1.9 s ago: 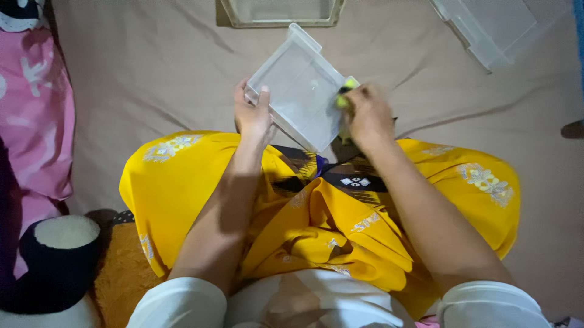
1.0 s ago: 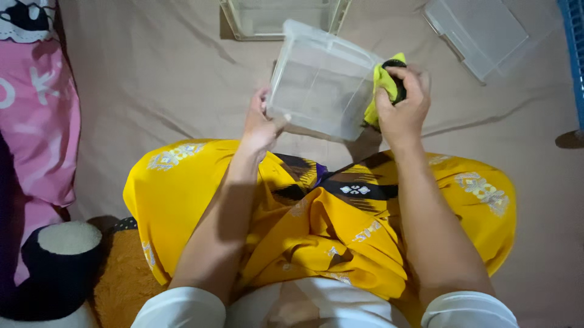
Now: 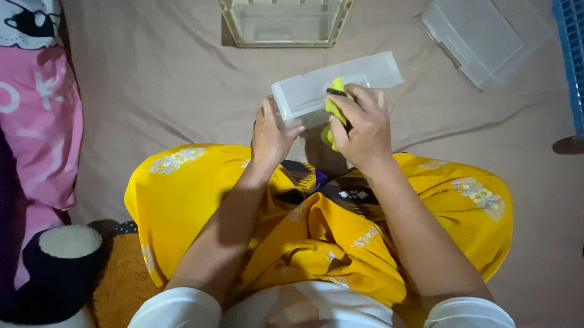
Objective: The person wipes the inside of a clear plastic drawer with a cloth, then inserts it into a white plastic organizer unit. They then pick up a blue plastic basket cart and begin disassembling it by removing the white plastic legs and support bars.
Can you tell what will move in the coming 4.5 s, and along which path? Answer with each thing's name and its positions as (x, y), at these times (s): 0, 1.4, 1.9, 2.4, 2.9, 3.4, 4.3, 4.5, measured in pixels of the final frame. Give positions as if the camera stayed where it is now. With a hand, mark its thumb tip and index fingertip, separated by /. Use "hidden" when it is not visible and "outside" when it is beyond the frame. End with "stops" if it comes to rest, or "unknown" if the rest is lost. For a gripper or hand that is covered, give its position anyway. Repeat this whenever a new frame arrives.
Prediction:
clear plastic drawer: (333, 93) (354, 100) (370, 92) (446, 89) (379, 103) (340, 102) (333, 91) (334, 93)
yellow and black cloth: (338, 109) (410, 136) stops
white plastic organizer unit: (286, 20) (286, 20) outside (284, 11) (291, 17) (293, 27) (295, 33) (295, 34)
left hand: (302, 128)/(275, 99) (238, 32)/(216, 11) (228, 13)/(229, 5) (256, 92)/(227, 49) (265, 103)/(242, 68) (250, 91)/(245, 75) (249, 85)/(249, 79) (248, 80)/(250, 81)
right hand: (335, 120)/(333, 99) (398, 93)/(410, 87) (419, 91)/(428, 88) (490, 104)/(547, 99) (439, 118)/(469, 93) (393, 116)/(419, 94) (376, 99)/(419, 86) (377, 100)/(420, 86)

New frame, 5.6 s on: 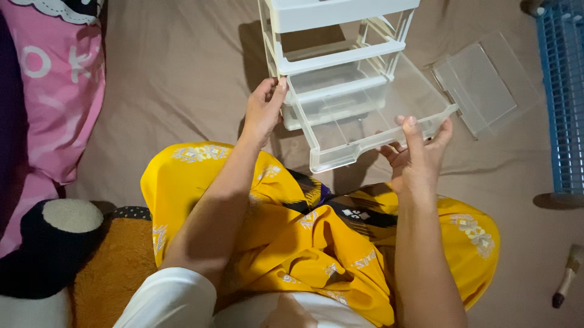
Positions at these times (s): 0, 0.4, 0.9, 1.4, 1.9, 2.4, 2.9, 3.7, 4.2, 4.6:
clear plastic drawer: (367, 111) (366, 115) (365, 113) (367, 104) (351, 94) (343, 76) (340, 61) (328, 24) outside outside
white plastic organizer unit: (336, 55) (335, 58) (332, 59) (333, 55) (338, 57) (335, 51) (336, 48) (331, 32) (331, 22) (332, 31)
left hand: (282, 82)/(287, 85) (284, 80)/(284, 95) (285, 83)/(289, 96) (287, 96)/(285, 86) (288, 95)/(281, 71) (299, 97)/(279, 61) (292, 93)/(279, 60) (280, 81)/(262, 60) (282, 49)/(265, 27) (290, 40)/(268, 14)
right hand: (410, 119)/(444, 115) (410, 120)/(439, 111) (406, 121)/(440, 117) (405, 107)/(441, 95) (391, 90)/(420, 87) (399, 74)/(407, 58) (399, 62)/(404, 45) (384, 71)/(394, 55) (382, 60)/(391, 44) (390, 67)/(405, 41)

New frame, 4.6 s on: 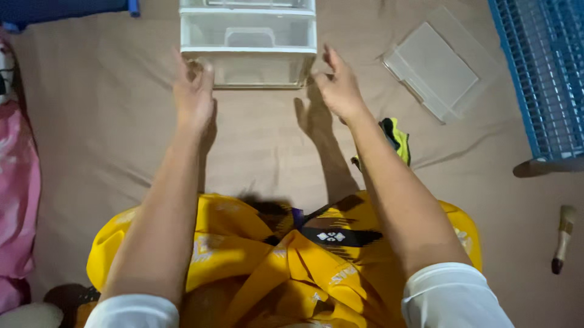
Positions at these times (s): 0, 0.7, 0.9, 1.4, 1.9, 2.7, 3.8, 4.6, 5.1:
clear plastic drawer: (439, 67) (448, 62) (435, 70) (319, 145) (307, 142) (313, 143) (316, 139) (312, 141) (308, 141)
yellow and black cloth: (391, 143) (391, 143) (391, 143) (391, 143) (379, 149) (334, 128) (274, 170) (317, 160) (313, 161)
left hand: (210, 71)/(183, 50) (271, 138)/(272, 132) (277, 139)/(278, 135) (277, 160)/(274, 152) (268, 166)/(262, 150) (281, 181)/(264, 141) (264, 137)/(274, 142) (264, 137)/(271, 135) (261, 134)/(270, 141)
right hand: (322, 73)/(330, 44) (412, 94)/(424, 87) (410, 103)/(418, 101) (317, 191)/(329, 177) (372, 136)/(402, 118) (330, 128)/(342, 117) (273, 177)/(268, 158) (318, 168)/(318, 154) (318, 170)/(314, 156)

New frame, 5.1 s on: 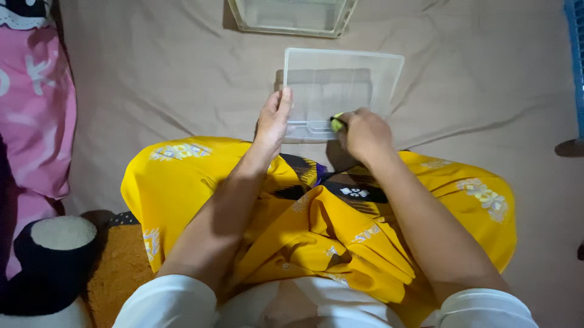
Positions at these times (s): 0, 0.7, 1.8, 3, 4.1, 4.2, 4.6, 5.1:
clear plastic drawer: (339, 95) (329, 94) (327, 89) (328, 93) (330, 90) (331, 90) (339, 90) (341, 88)
yellow and black cloth: (339, 124) (334, 134) (310, 149) (354, 113) (363, 99) (356, 105) (302, 132) (317, 126)
left hand: (288, 89)/(295, 99) (283, 88)/(281, 91) (307, 123)/(293, 89) (303, 109)/(297, 88) (281, 85)/(263, 71) (287, 90)/(264, 73) (297, 93)/(285, 78) (299, 95)/(294, 84)
right hand: (342, 134)/(339, 119) (344, 143)/(340, 130) (319, 162)/(307, 137) (353, 122)/(356, 104) (362, 114)/(366, 92) (352, 118)/(360, 101) (309, 142)/(306, 128) (321, 136)/(325, 125)

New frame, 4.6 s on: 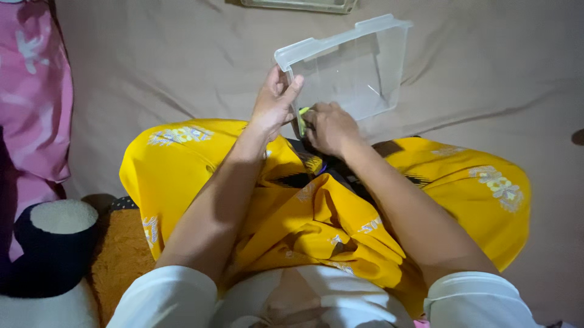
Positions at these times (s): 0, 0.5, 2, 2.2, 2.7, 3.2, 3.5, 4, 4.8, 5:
clear plastic drawer: (343, 76) (345, 74) (344, 88) (343, 90) (345, 91) (349, 93) (349, 93) (350, 91) (344, 91) (331, 81)
yellow and black cloth: (305, 120) (320, 114) (329, 79) (348, 75) (346, 75) (372, 63) (376, 68) (334, 122) (328, 137) (438, 81)
left hand: (299, 80)/(286, 64) (301, 81)/(296, 70) (297, 82)/(298, 81) (298, 81)/(298, 81) (299, 82)/(301, 80) (308, 89)/(308, 89) (308, 92)/(307, 80) (309, 91)/(300, 69) (296, 85)/(298, 86) (279, 75)/(284, 74)
right hand: (311, 131)/(309, 117) (324, 125)/(328, 113) (343, 95)/(323, 71) (347, 91)/(349, 61) (344, 91)/(345, 65) (376, 63)/(387, 41) (375, 86)/(380, 62) (330, 128)/(337, 123) (330, 133)/(323, 117) (454, 71)/(450, 53)

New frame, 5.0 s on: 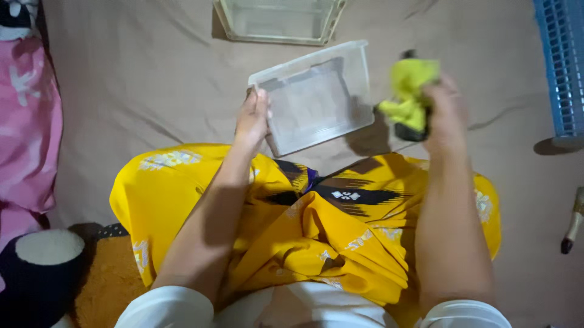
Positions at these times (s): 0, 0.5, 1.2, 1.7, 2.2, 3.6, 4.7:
clear plastic drawer: (312, 97) (313, 116) (317, 110) (321, 116) (317, 112) (341, 103) (333, 103)
yellow and black cloth: (410, 97) (378, 118) (372, 126) (320, 122) (305, 119) (414, 110) (345, 93)
left hand: (262, 93)/(267, 91) (256, 93)/(271, 106) (326, 142)/(326, 142) (271, 108)/(274, 120) (260, 109)/(269, 122) (294, 132)/(289, 92) (294, 135)/(288, 90)
right hand: (423, 87)/(418, 72) (356, 121)/(371, 98) (362, 118)/(374, 108) (313, 148)/(324, 108) (303, 149)/(305, 106) (398, 102)/(409, 76) (336, 110)/(342, 88)

